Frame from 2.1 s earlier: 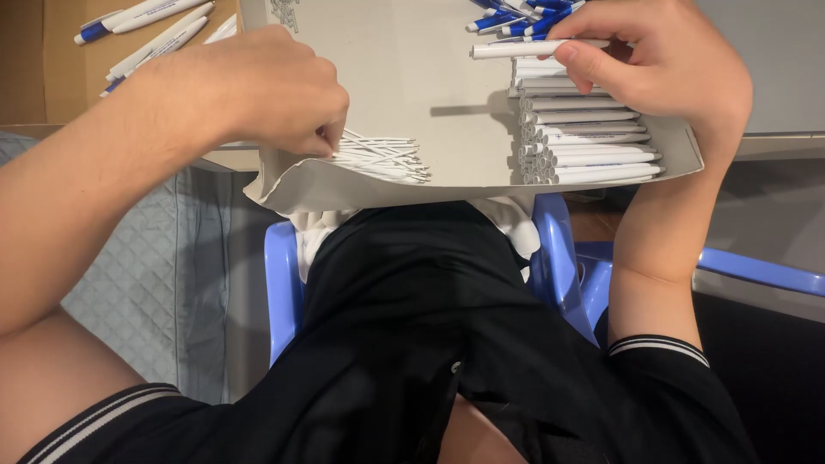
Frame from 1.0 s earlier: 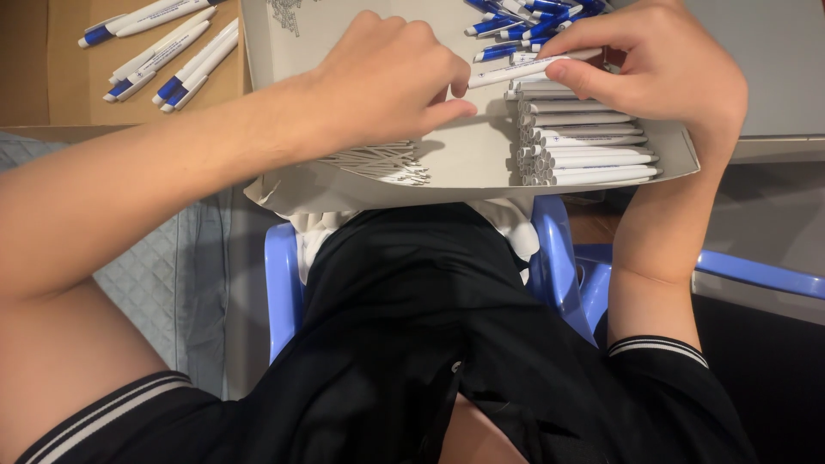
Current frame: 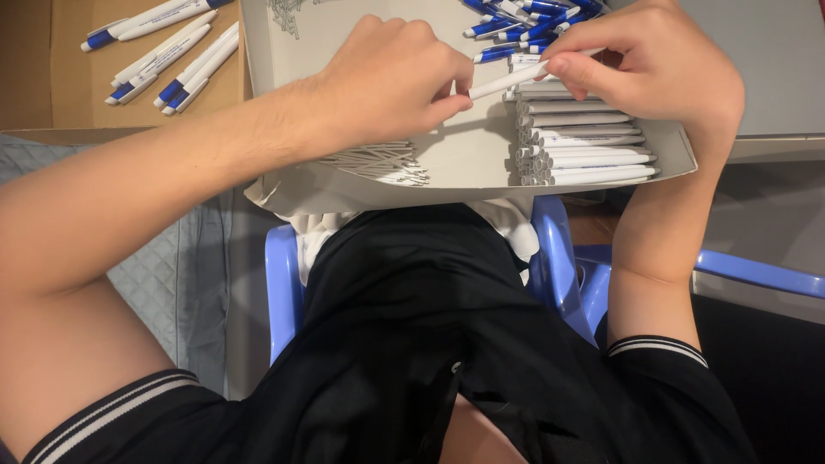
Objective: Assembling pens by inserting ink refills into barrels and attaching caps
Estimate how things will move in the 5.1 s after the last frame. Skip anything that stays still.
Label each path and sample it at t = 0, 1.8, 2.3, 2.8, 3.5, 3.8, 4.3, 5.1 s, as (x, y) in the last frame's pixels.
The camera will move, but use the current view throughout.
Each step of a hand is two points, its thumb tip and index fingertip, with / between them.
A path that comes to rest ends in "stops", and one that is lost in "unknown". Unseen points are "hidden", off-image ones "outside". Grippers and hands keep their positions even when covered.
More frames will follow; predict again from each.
white pen barrel: (534, 72) (561, 37) (599, 57) (615, 132) (614, 166) stops
white pen with printed barrel: (202, 59) (202, 59) (202, 59) (202, 59) (202, 59) (202, 59) (214, 55) (182, 35)
right hand: (553, 60)/(551, 79) (584, 26)/(576, 26) (606, 45)/(601, 49) (630, 140)/(616, 126) (641, 176)/(615, 154) (636, 168)/(616, 147) (635, 148)/(615, 142) (634, 141)/(619, 131)

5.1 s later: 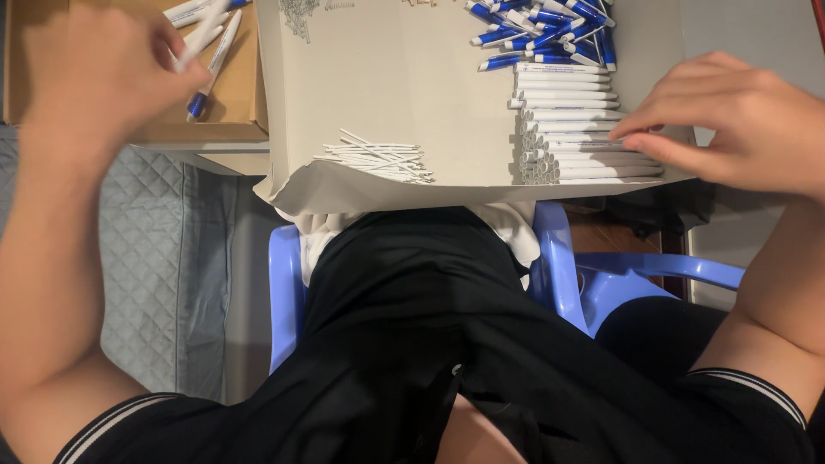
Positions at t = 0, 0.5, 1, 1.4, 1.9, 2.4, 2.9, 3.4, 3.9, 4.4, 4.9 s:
white pen with printed barrel: (201, 35) (436, 58) (499, 79) (486, 77) (487, 89) (487, 93) (487, 91) (489, 84) (488, 94) stops
blue pen cap with clip: hidden hidden (436, 90) (417, 76) (422, 91) (424, 94) (426, 96) (428, 84) (424, 94) stops
left hand: (185, 69)/(175, 66) (361, 71)/(363, 64) (425, 114)/(441, 77) (415, 84)/(430, 76) (413, 107)/(418, 95) (416, 100)/(401, 129) (410, 96)/(390, 135) (412, 81)/(406, 116) (419, 103)/(426, 107) (411, 101)/(411, 116) (412, 102)/(415, 115)
right hand: (633, 149)/(618, 139) (576, 87)/(581, 35) (554, 68)/(538, 71) (535, 92)/(516, 74) (538, 89)/(527, 98) (544, 86)/(542, 108) (540, 85)/(538, 103) (538, 86)/(537, 98) (535, 90)/(538, 107) (539, 76)/(536, 101) (531, 98)/(533, 92)

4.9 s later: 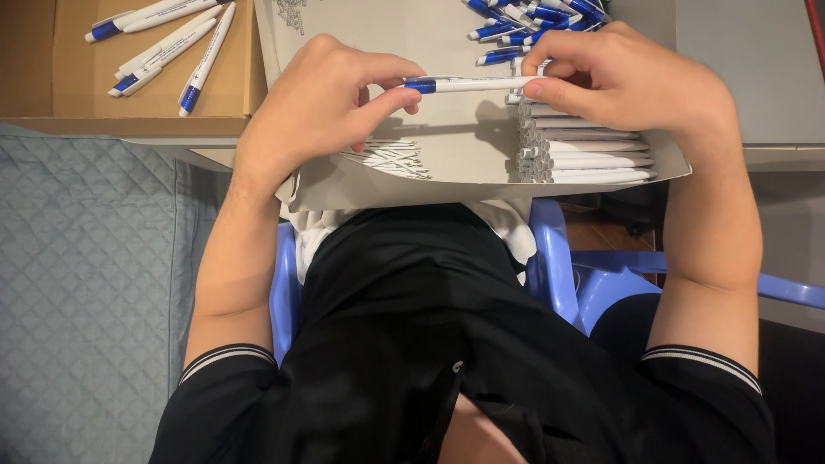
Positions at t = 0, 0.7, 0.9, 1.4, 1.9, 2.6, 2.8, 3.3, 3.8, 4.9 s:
right hand: (531, 91)/(533, 85) (529, 93)/(532, 86) (536, 76)/(554, 104) (529, 97)/(538, 84) (532, 91)/(536, 92) (534, 87)/(538, 97) (531, 97)/(537, 83) (533, 88)/(537, 103) (536, 80)/(542, 103) (531, 95)/(530, 88)

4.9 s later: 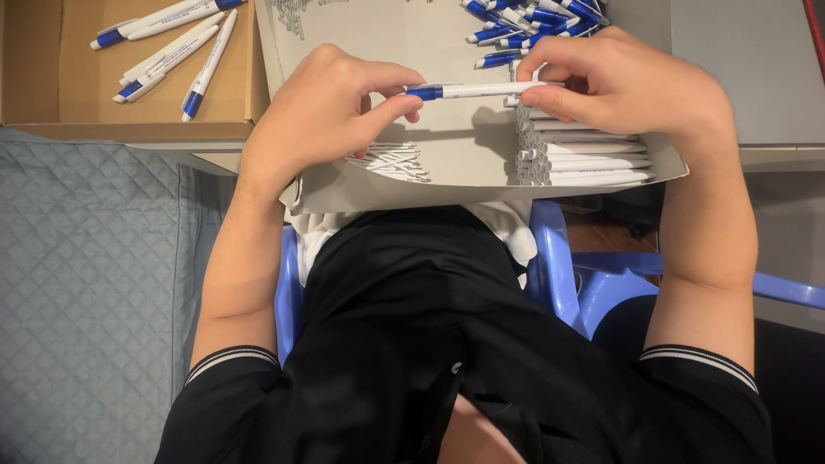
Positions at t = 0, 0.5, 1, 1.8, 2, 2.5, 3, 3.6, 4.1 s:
white pen with printed barrel: (491, 89) (492, 86) (493, 81) (494, 76) (494, 75) (495, 73) (494, 73) (494, 70) (502, 71)
blue pen cap with clip: (424, 93) (428, 95) (426, 90) (426, 86) (426, 85) (424, 81) stops
left hand: (408, 98)/(413, 120) (410, 91)/(406, 133) (406, 78)/(394, 128) (402, 72)/(378, 129) (402, 70)/(375, 131) (420, 95)/(427, 80) (409, 84)/(410, 111) stops
right hand: (529, 99)/(527, 91) (530, 96)/(531, 81) (531, 88)/(531, 75) (531, 80)/(534, 73) (534, 79)/(534, 74) (530, 78)/(533, 79) (530, 74)/(533, 74) (531, 73)/(530, 66) (531, 75)/(532, 87)

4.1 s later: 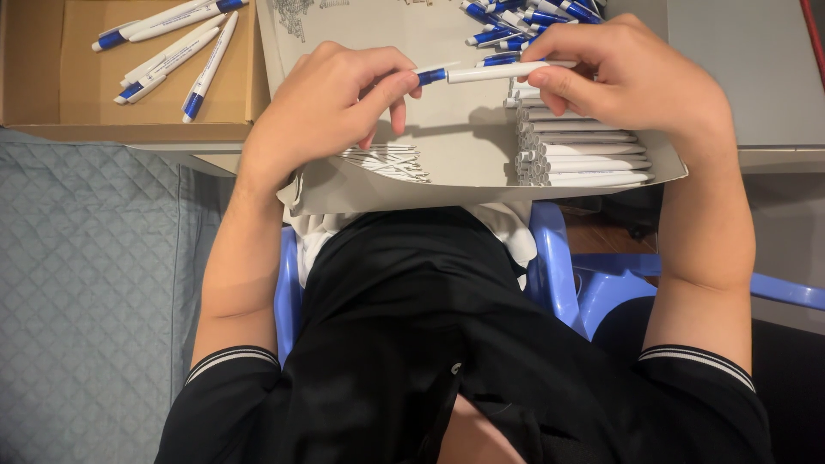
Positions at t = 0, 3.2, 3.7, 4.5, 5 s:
white pen with printed barrel: (503, 71) (513, 66) (515, 64) (519, 65) (536, 74)
thin white ink refill: hidden (447, 71) (449, 69) (468, 77) (479, 82)

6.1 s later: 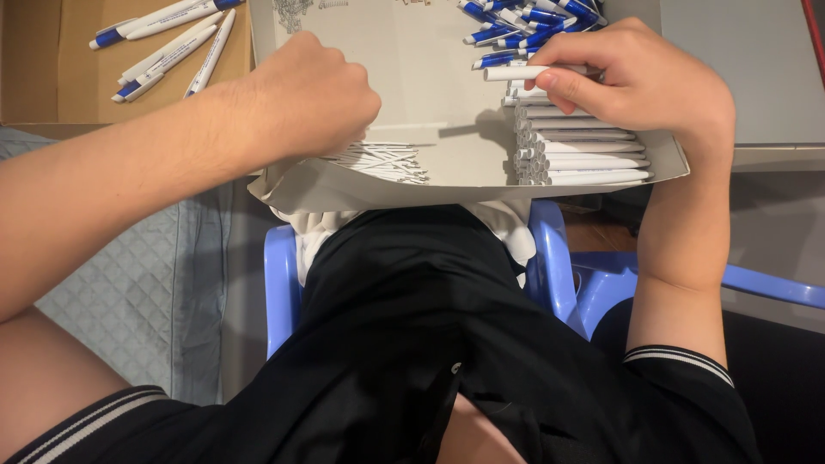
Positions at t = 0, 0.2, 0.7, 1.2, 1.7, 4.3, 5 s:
white pen with printed barrel: (539, 72) (538, 75) (536, 81) (532, 88) (533, 88) (583, 72) (569, 86)
thin white ink refill: (393, 126) (382, 146) (380, 148) hidden hidden hidden hidden
left hand: (338, 106)/(315, 120) (327, 136)/(318, 136) (344, 125)/(354, 135) (479, 121)/(478, 105) (464, 111)/(470, 119) unknown
right hand: (541, 79)/(551, 99) (541, 82)/(539, 95) (537, 88)/(528, 94) (535, 99)/(514, 91) (533, 100)/(524, 90) (582, 76)/(579, 70) (578, 88)/(584, 80)

